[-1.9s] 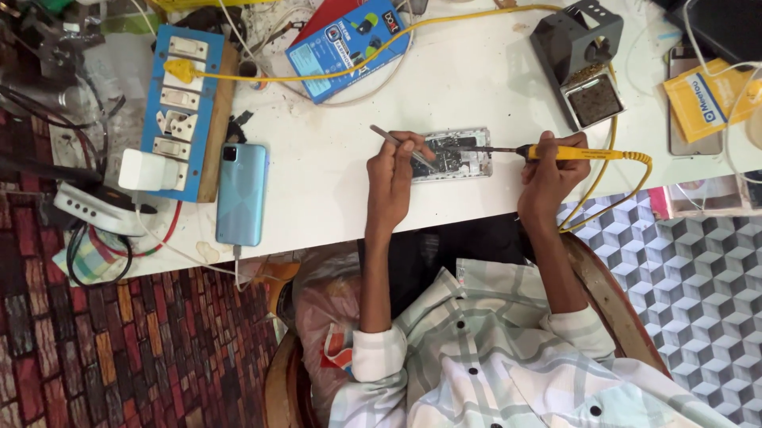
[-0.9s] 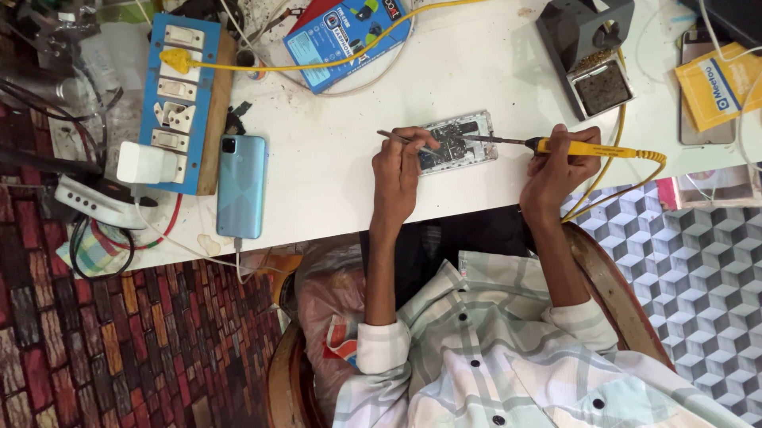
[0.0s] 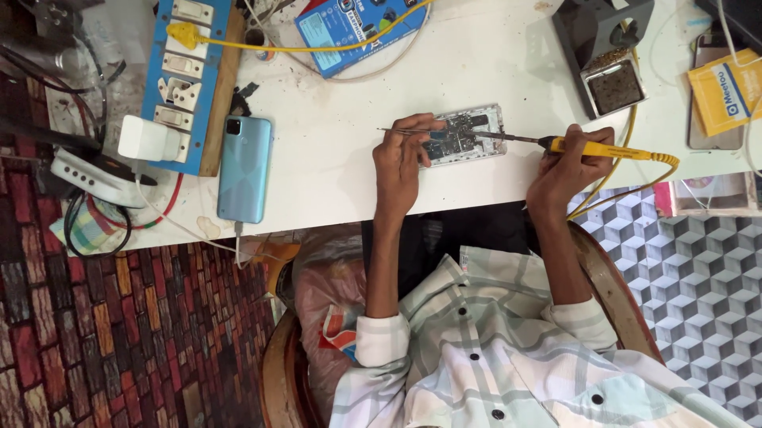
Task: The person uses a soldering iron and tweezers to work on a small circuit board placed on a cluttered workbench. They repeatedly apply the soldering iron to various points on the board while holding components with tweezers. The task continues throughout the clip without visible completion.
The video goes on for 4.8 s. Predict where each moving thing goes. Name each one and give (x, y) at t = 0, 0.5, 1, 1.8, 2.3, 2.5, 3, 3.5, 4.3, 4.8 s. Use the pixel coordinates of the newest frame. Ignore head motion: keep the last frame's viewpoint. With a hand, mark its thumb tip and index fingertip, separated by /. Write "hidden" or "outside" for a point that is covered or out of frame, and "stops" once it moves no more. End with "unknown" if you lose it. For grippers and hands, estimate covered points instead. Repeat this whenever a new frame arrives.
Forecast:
yellow soldering iron: (570, 145) (568, 145) (568, 146) (574, 146) (570, 144) (569, 152) (559, 167) (548, 179) (542, 177) (551, 172)
left hand: (414, 130)/(430, 122) (423, 130)/(438, 119) (426, 127)/(434, 122) (425, 128)/(436, 129) stops
right hand: (576, 123)/(581, 146) (571, 124)/(576, 147) (574, 123)/(577, 145) (580, 123)/(581, 146) (577, 123)/(577, 141) (577, 130)/(582, 147) (560, 145)/(572, 158) (544, 153)/(556, 168) (539, 155)/(550, 169) (552, 150)/(562, 164)

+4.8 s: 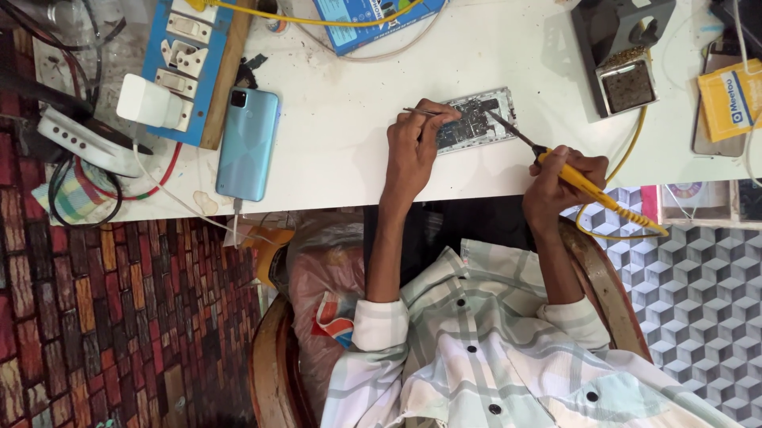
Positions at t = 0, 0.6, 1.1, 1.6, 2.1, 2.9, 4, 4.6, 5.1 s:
yellow soldering iron: (560, 169) (595, 131) (596, 138) stops
right hand: (562, 146)/(571, 161) (610, 112)/(598, 134) (611, 116)/(599, 138) (602, 121)/(602, 140) (607, 118)/(601, 140) (609, 119)/(603, 140) (608, 119)/(599, 145) (606, 120)/(600, 142) (607, 117)/(597, 139)

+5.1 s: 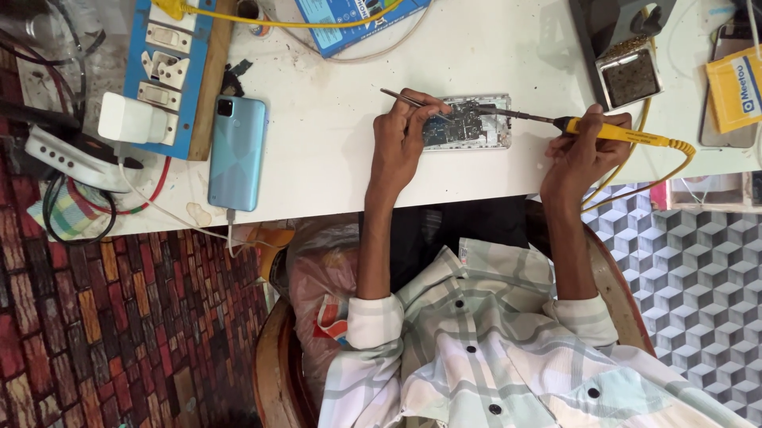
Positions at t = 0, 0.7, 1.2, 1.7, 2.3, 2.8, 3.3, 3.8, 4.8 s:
yellow soldering iron: (586, 127) (584, 128) (581, 127) (583, 130) (579, 142) (577, 138) (585, 135) stops
right hand: (600, 106)/(591, 129) (597, 107)/(589, 129) (590, 101)/(584, 127) (591, 107)/(589, 130) (585, 119)/(590, 137) (585, 114)/(586, 134) (596, 112)/(597, 132) stops

